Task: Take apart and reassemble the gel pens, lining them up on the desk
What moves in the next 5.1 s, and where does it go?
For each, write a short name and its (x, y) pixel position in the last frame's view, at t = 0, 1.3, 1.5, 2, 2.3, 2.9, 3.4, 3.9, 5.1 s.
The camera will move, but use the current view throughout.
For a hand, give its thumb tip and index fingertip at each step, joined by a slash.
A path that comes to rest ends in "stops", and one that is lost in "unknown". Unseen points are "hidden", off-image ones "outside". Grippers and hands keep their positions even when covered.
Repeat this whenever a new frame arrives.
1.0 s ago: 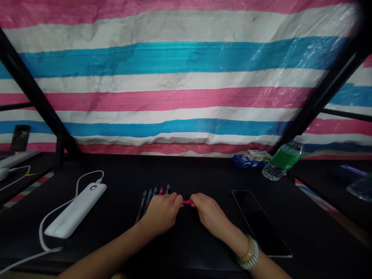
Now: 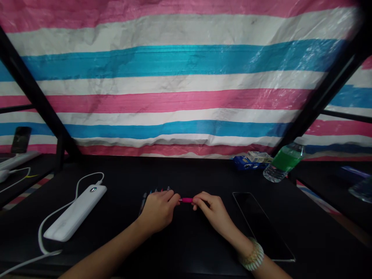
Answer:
pink gel pen: (183, 200) (182, 199) (183, 198) (188, 192) (189, 191) (189, 188) (188, 186) (187, 189) (183, 192)
left hand: (177, 199)/(177, 202) (178, 200)/(177, 201) (177, 201)/(181, 196) (174, 193)/(177, 192) (172, 191)/(175, 190) (170, 187)/(171, 185) (172, 187)/(168, 181) (174, 189)/(170, 183) (178, 193)/(174, 191)
right hand: (194, 197)/(193, 208) (192, 198)/(191, 200) (193, 195)/(194, 202) (201, 193)/(202, 193) (205, 193)/(206, 194) (211, 191)/(212, 191) (213, 190)/(214, 191) (212, 191)/(213, 190) (196, 195)/(196, 185)

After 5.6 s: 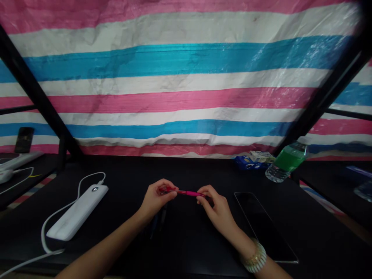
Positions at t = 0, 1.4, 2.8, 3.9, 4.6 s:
pink gel pen: (184, 192) (183, 198) (174, 206) (172, 206) (169, 208)
blue gel pen with pink top: (155, 222) (155, 222) (155, 222) (155, 222) (160, 211)
left hand: (178, 193)/(174, 189) (177, 196)/(175, 197) (176, 191)/(170, 179) (175, 192)/(178, 180) (161, 235)/(166, 204)
right hand: (198, 195)/(198, 196) (197, 195)/(205, 212) (197, 193)/(193, 205) (198, 191)/(195, 202) (174, 231)/(164, 211)

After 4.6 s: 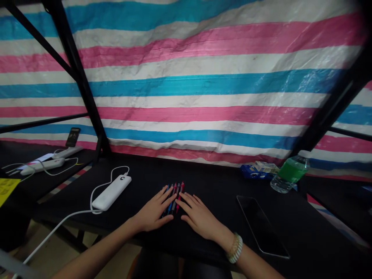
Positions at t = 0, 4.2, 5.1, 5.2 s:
pink gel pen: (180, 198) (202, 212) stops
gray gel pen: hidden (180, 218) (181, 206) (185, 201)
blue gel pen with pink top: (172, 200) (194, 212) stops
gray gel pen: (176, 198) (198, 210) stops
right hand: (183, 217)/(175, 200) (237, 190)/(232, 194) (200, 186)/(197, 192) (199, 187)/(195, 190)

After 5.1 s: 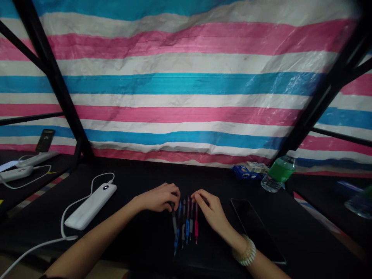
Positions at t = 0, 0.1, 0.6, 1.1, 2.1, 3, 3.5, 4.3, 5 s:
gray gel pen: (174, 217) (178, 212) (188, 200) (187, 204) (187, 200) (187, 198) (185, 197) (189, 193) (187, 193)
left hand: (173, 209)/(176, 211) (174, 200)/(178, 203) (184, 201)/(185, 200) (182, 204)/(179, 206) (178, 199)/(177, 203) (175, 199)/(182, 195) (178, 198)/(177, 197) (174, 189)/(172, 192) (176, 190)/(173, 194)
right hand: (195, 193)/(191, 200) (194, 195)/(189, 197) (193, 204)/(191, 213) (192, 206)/(191, 210) (192, 200)/(194, 200) (194, 194)/(195, 202) (195, 194)/(194, 199) (207, 193)/(209, 194) (206, 191)/(208, 194)

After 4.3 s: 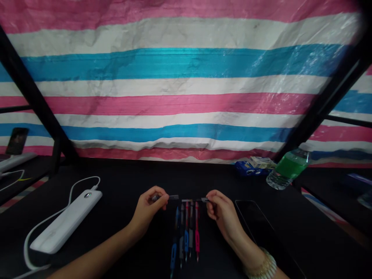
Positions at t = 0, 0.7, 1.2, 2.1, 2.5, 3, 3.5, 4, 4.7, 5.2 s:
gray gel pen: (186, 200) (184, 200) (183, 202) (181, 202) (181, 205) (180, 201) (180, 203) (179, 202) (178, 207) (178, 214)
left hand: (169, 194)/(166, 199) (171, 197)/(167, 201) (173, 201)/(169, 203) (174, 205)/(170, 202) (175, 208)/(171, 205) (173, 203)/(169, 200) (173, 204)/(169, 201) (173, 204)/(169, 201) (173, 207)/(169, 207) (173, 213)/(170, 215)
right hand: (208, 197)/(210, 198) (207, 196)/(209, 199) (195, 202)/(199, 201) (196, 204)/(196, 204) (195, 204)/(193, 208) (197, 202)/(196, 202) (195, 206)/(193, 209) (193, 208)/(193, 209) (193, 204)/(198, 221) (194, 207)/(203, 227)

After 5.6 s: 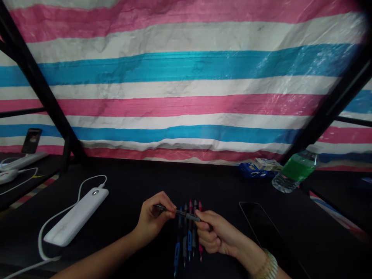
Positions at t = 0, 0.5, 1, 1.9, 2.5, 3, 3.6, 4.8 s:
gray gel pen: (182, 213) (169, 209) (169, 218) (150, 222) (143, 226) (145, 211) (145, 211) hidden
blue gel pen: (178, 241) (178, 241) (178, 241) (178, 241) (178, 241) (179, 246) (187, 206) (187, 206)
left hand: (177, 211)/(172, 211) (171, 195)/(166, 177) (174, 202)/(167, 185) (157, 203)/(155, 187) (153, 209)/(157, 194) (179, 237)/(185, 244) (188, 211)/(185, 210) (180, 205)/(181, 205)
right hand: (197, 209)/(206, 229) (202, 196)/(193, 214) (202, 198)/(194, 214) (201, 198)/(196, 214) (202, 197)/(197, 211) (206, 193)/(201, 206) (198, 210)/(197, 221) (195, 210)/(196, 211)

